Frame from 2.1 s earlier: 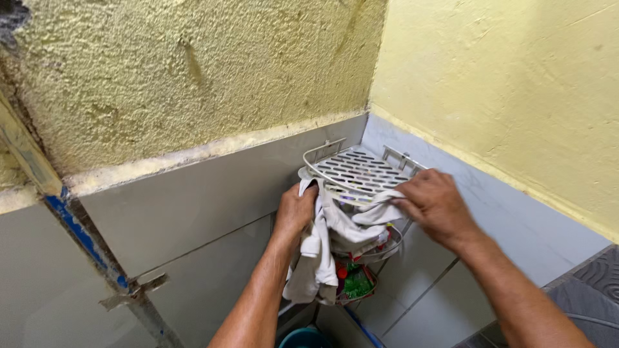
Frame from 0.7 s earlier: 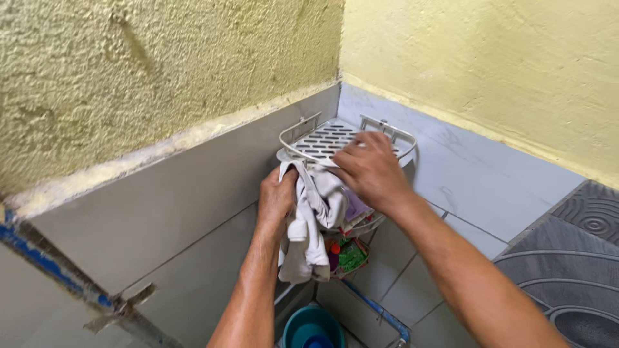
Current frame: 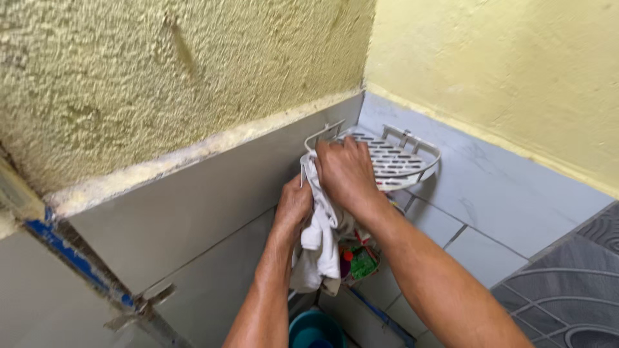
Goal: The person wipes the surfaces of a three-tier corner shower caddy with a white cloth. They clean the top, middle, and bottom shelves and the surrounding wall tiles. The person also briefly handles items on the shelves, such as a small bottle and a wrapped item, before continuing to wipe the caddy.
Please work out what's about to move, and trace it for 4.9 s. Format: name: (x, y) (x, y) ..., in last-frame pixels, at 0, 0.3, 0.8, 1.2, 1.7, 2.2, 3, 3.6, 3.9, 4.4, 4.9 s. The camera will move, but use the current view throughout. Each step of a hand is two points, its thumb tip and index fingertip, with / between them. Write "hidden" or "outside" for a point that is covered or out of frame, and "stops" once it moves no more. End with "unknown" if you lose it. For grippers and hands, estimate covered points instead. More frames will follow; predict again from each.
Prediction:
white cloth: (319, 232) (310, 217) (314, 220) (316, 227) (314, 234) (310, 231) (393, 246) (418, 258) (428, 251) (320, 240) (354, 242)
left hand: (310, 177)/(320, 180) (299, 173)/(308, 167) (300, 178)/(311, 168) (296, 173)/(307, 166) (301, 187)/(311, 178) (289, 187)/(299, 180) (376, 195)/(386, 193) (402, 201)/(407, 195) (399, 196)/(409, 194) (288, 182)/(303, 182) (332, 188)/(346, 191)
right hand: (315, 161)/(323, 157) (322, 166)/(333, 162) (317, 164)/(327, 159) (301, 151)/(313, 151) (324, 170)/(334, 165) (299, 161)/(308, 148) (405, 178)/(400, 163) (416, 180)/(410, 168) (426, 181)/(421, 166) (304, 156)/(315, 154) (364, 177)/(365, 160)

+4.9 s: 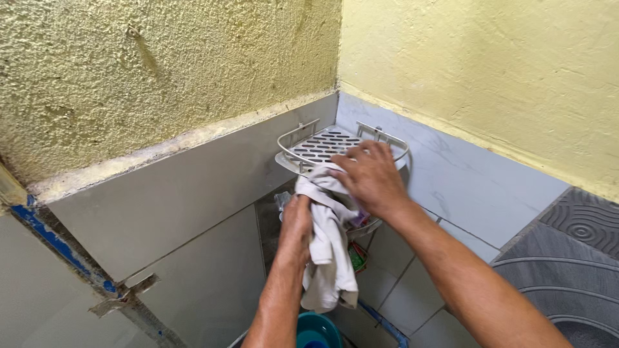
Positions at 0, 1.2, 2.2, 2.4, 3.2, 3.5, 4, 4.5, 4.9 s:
white cloth: (327, 235) (364, 234) (364, 222) (364, 228) (365, 226) (362, 235) (364, 232) (364, 232) (360, 241)
left hand: (306, 186)/(321, 189) (343, 181)/(350, 179) (341, 185)/(347, 180) (343, 185)/(349, 180) (345, 186)/(351, 184) (347, 187)/(353, 183) (349, 187)/(355, 185) (349, 186)/(355, 185) (345, 193)/(351, 189)
right hand: (332, 174)/(333, 158) (392, 164)/(397, 162) (412, 143)/(413, 137) (383, 138)/(378, 131) (409, 149)/(413, 150) (392, 173)/(400, 170) (403, 152)/(406, 152) (405, 158)/(408, 156) (397, 170)/(401, 168)

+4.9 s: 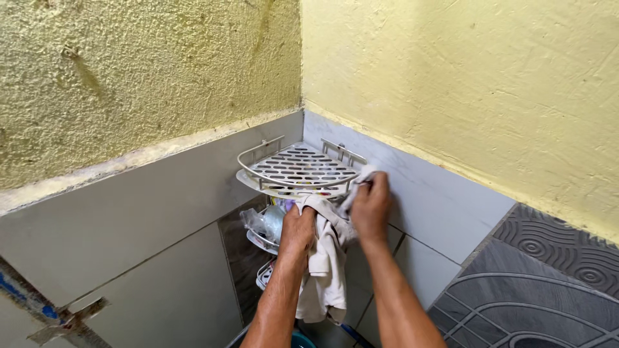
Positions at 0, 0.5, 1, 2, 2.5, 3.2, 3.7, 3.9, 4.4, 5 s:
white cloth: (327, 251) (332, 256) (334, 258) (342, 263) (343, 266) (343, 263) (328, 269) (314, 272) (299, 274) (257, 275)
left hand: (312, 203)/(320, 198) (322, 213)/(329, 204) (329, 217)/(336, 205) (335, 225)/(341, 217) (335, 226)/(342, 216) (333, 223)/(340, 213) (326, 230)/(334, 226) (309, 234)/(318, 226) (304, 237)/(316, 233) (255, 239)/(270, 232)
right hand: (363, 180)/(367, 178) (358, 196)/(357, 181) (369, 203)/(363, 191) (375, 203)/(371, 191) (371, 205)/(363, 188) (372, 204)/(364, 187) (347, 212)/(348, 187) (319, 210)/(319, 181) (318, 215)/(320, 186) (266, 208)/(269, 174)

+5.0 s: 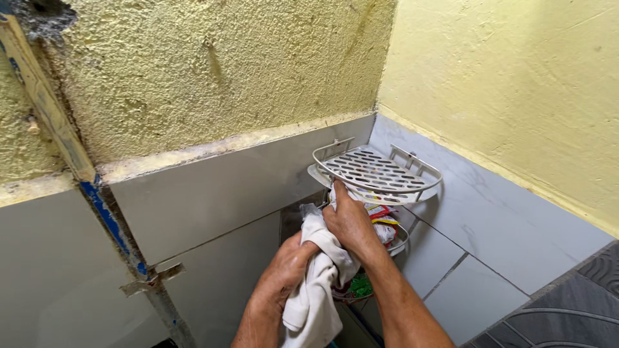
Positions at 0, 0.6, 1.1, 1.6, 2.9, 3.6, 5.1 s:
white cloth: (317, 276) (304, 272) (298, 273) (298, 273) (299, 306) (289, 327) (290, 333)
left hand: (322, 240)/(334, 235) (294, 222)/(306, 218) (291, 222)/(301, 220) (292, 222)/(302, 220) (287, 261)/(297, 251) (276, 322)/(284, 313) (285, 337)/(285, 324)
right hand: (330, 210)/(336, 178) (344, 211)/(342, 190) (321, 207)/(326, 181) (327, 212)/(334, 180) (309, 262)/(303, 251) outside (305, 338)/(308, 339)

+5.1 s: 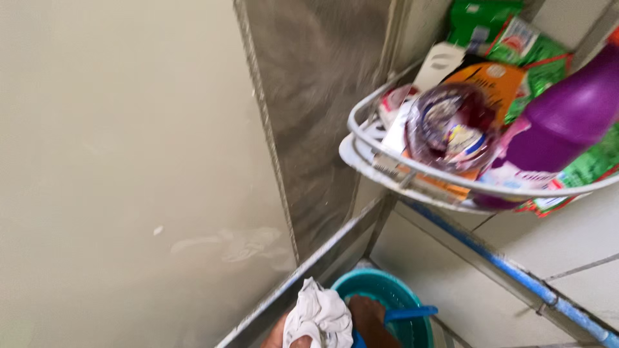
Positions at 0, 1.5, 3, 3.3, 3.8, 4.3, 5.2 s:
white cloth: (319, 315) (408, 328) (484, 341) (574, 344) outside outside hidden
left hand: (311, 325)/(307, 299) (372, 342)/(371, 289) outside/(442, 297) (541, 347)/(516, 275) outside outside/(482, 302) unknown
right hand: (347, 307)/(353, 308) outside outside outside unknown

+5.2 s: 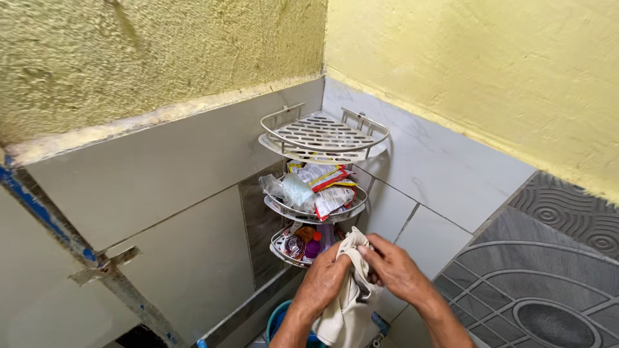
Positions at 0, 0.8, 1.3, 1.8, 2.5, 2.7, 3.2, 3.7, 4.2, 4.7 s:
white cloth: (350, 288) (285, 204) (299, 194) (318, 194) (301, 194) (316, 202) (308, 202) (370, 214) (371, 224) (383, 186)
left hand: (351, 254)/(361, 251) (238, 185)/(261, 185) (281, 193)/(300, 193) (283, 191)/(299, 189) (268, 154)/(284, 151) (289, 169)/(301, 166) (276, 168)/(297, 159) (339, 188)/(361, 185) (332, 278)/(347, 275) (311, 272)/(335, 254)
right hand: (358, 248)/(352, 250) (261, 139)/(278, 124) (293, 144)/(293, 138) (343, 183)/(347, 179) (327, 219)/(325, 197) (342, 209)/(332, 198) (324, 203)/(326, 186) (400, 222)/(381, 212) (413, 198)/(400, 194) (442, 146)/(432, 133)

